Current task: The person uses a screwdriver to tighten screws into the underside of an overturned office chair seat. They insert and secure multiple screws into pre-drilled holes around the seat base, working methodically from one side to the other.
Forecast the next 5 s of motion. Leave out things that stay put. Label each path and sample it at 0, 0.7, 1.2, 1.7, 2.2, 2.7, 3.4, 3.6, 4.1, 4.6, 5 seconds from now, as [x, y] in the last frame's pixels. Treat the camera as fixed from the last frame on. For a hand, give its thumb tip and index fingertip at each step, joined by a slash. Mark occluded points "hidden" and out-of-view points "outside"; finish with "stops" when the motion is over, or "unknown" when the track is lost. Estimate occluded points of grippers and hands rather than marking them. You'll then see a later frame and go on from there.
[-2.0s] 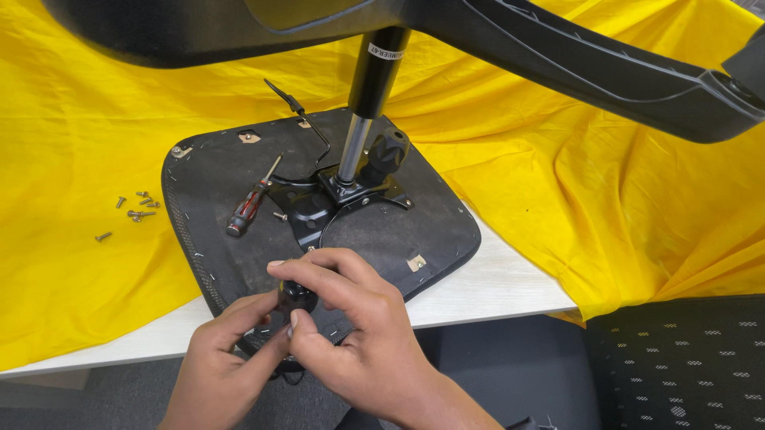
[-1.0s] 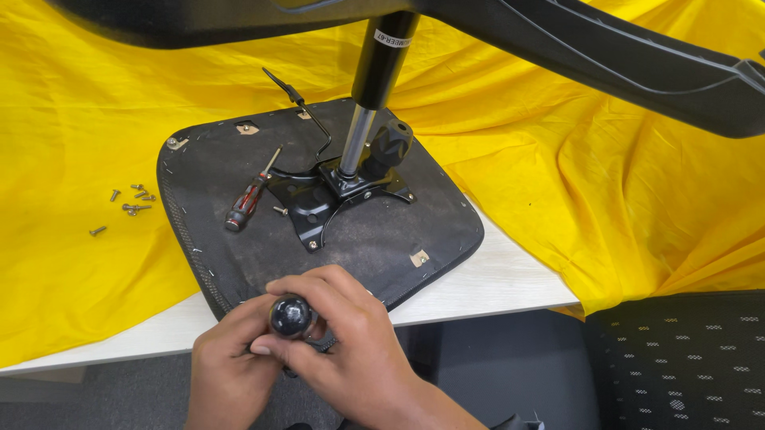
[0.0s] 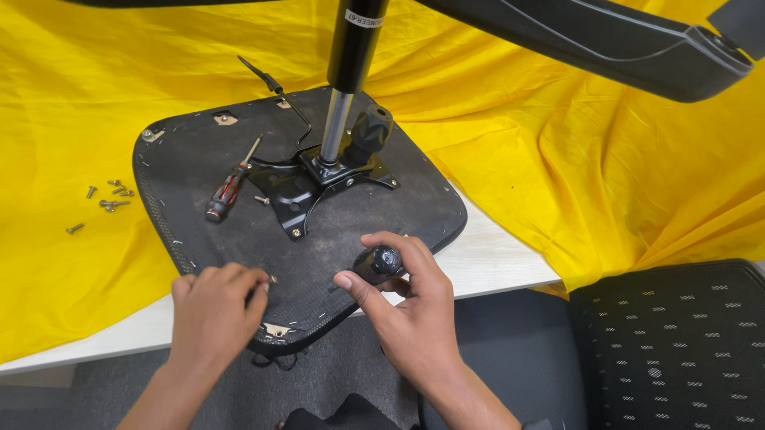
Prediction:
black-handled screwdriver: [373, 268] [375, 259] [376, 286] [407, 303] [413, 302] [377, 267] [364, 225] [360, 230] [359, 229] [349, 220] [344, 209]
overturned black office chair: [325, 171] [324, 176] [329, 171] [333, 179] [330, 171] [338, 182] [328, 175] stops
small silver screw: [271, 279] [273, 226] [273, 226] [273, 226] [273, 226] [273, 226] [273, 226] [273, 226] [303, 247] stops
left hand: [263, 290]/[261, 282] [293, 316]/[276, 273] [285, 357]/[285, 327] [276, 351]/[270, 335] [275, 328]/[261, 315] [108, 59]/[146, 69] [46, 3]/[111, 25] [245, 165]/[251, 161] [308, 257]/[304, 244] stops
right hand: [339, 279]/[362, 243] [344, 270]/[366, 235] [348, 301]/[365, 263] [377, 323]/[395, 283] [385, 320]/[398, 280] [354, 283]/[373, 249] [348, 235]/[371, 206] [345, 236]/[369, 212] [343, 229]/[369, 213] [329, 220]/[356, 205] [330, 209]/[348, 188]

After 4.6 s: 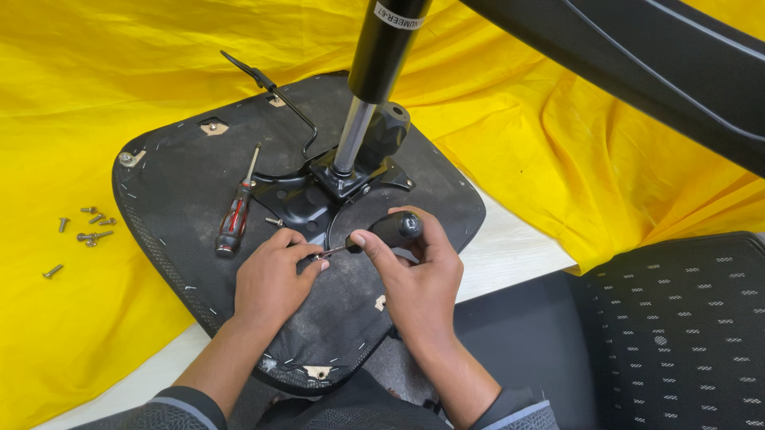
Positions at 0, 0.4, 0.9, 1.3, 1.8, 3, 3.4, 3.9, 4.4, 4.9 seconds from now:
black-handled screwdriver: [382, 233] [376, 221] [373, 216] [374, 204] [365, 195] [397, 222] [396, 230] [379, 215] [369, 208] [373, 217]
right hand: [361, 236]/[387, 215] [360, 223]/[376, 196] [357, 231]/[366, 201] [354, 219]/[364, 188] [339, 201]/[352, 155] [385, 227]/[413, 191] [387, 233]/[417, 197] [364, 209]/[387, 179] [367, 214]/[383, 170] [385, 215]/[392, 163]

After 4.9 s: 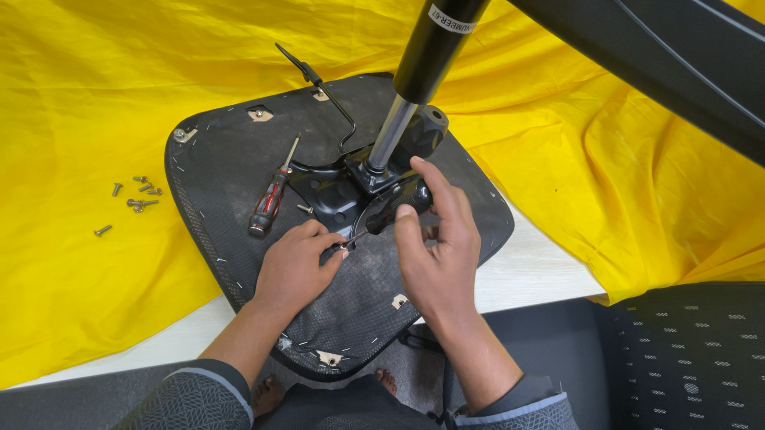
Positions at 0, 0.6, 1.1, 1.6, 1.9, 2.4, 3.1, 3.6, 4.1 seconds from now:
black-handled screwdriver: [392, 209] [392, 203] [388, 204] [390, 205] [392, 201] [390, 197] [379, 209] [375, 200] [376, 201]
left hand: [344, 253]/[340, 240] [338, 247]/[339, 242] [342, 252]/[342, 242] [341, 250]/[341, 242] [341, 253]/[339, 242] [341, 253]/[340, 244] [345, 248]/[343, 209] [362, 231]/[357, 190] [370, 234]/[363, 197]
right hand: [405, 208]/[417, 158] [383, 206]/[413, 162] [391, 209]/[412, 163] [385, 208]/[412, 161] [401, 208]/[415, 155] [392, 203]/[412, 157] [374, 204]/[386, 168] [361, 211]/[392, 183] [373, 215]/[382, 167]

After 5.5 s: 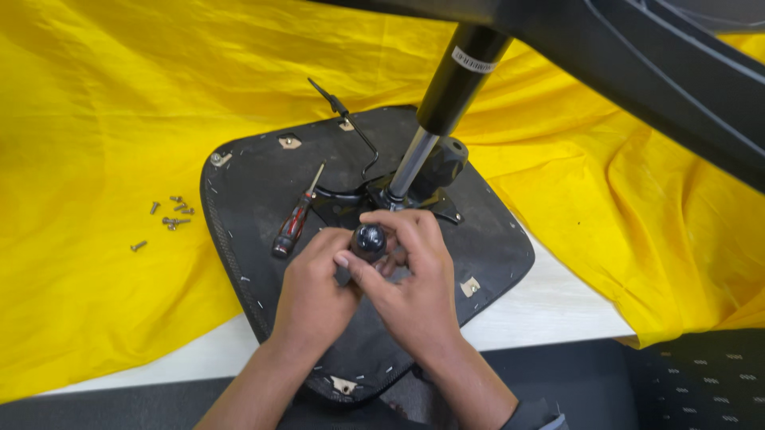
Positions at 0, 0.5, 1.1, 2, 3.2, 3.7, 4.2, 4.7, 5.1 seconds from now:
black-handled screwdriver: [368, 242] [382, 225] [415, 244] [388, 225] [374, 217] [377, 209] [381, 214] [377, 227] [373, 228]
left hand: [364, 268]/[362, 243] [372, 265]/[371, 226] [353, 280]/[355, 233] [370, 255]/[383, 219] [370, 253]/[372, 218] [375, 257]/[373, 226] [376, 249]/[372, 221] [377, 258]/[361, 225] [376, 259]/[367, 214]
right hand: [345, 260]/[369, 217] [378, 242]/[386, 195] [431, 242]/[430, 203] [374, 233]/[386, 197] [368, 232]/[383, 190] [369, 225]/[378, 183] [367, 224]/[377, 185] [354, 234]/[377, 207] [362, 235]/[367, 199]

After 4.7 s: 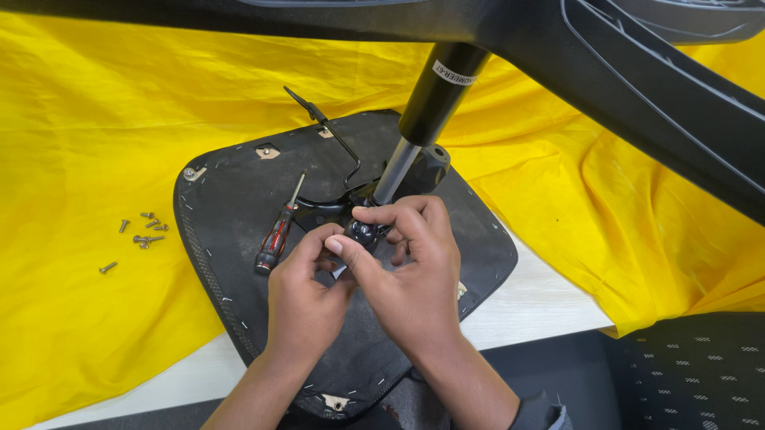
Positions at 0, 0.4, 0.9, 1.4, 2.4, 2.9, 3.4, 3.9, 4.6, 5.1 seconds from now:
black-handled screwdriver: [361, 235] [357, 238] [365, 227] [431, 234] [419, 254] [410, 267] [408, 273] [405, 273] [404, 250] [397, 254]
left hand: [360, 264]/[342, 230] [360, 266]/[349, 219] [368, 246]/[362, 211] [338, 290]/[327, 248] [341, 281]/[338, 264] [341, 280]/[338, 267] [341, 277]/[341, 267] [340, 279]/[335, 269] [343, 283]/[334, 266] [342, 280]/[338, 271]
right hand: [337, 243]/[361, 215] [346, 245]/[351, 207] [353, 234]/[358, 195] [438, 238]/[463, 209] [414, 251]/[453, 241] [401, 256]/[451, 263] [391, 261]/[446, 272] [386, 264]/[443, 269] [401, 254]/[431, 211] [391, 258]/[421, 222]

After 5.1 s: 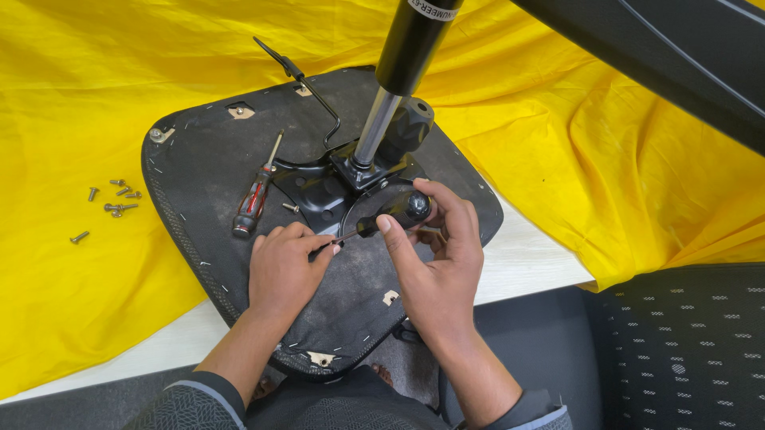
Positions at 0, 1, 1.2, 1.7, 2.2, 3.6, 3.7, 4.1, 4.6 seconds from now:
black-handled screwdriver: [390, 216] [392, 211] [391, 211] [389, 211] [386, 212] [363, 206] [357, 209] [369, 202] [379, 202]
right hand: [383, 221]/[414, 182] [386, 216]/[417, 177] [388, 217]/[417, 176] [384, 216]/[413, 176] [379, 220]/[410, 177] [344, 216]/[361, 164] [337, 223]/[354, 171] [363, 214]/[381, 160] [360, 205]/[391, 168]

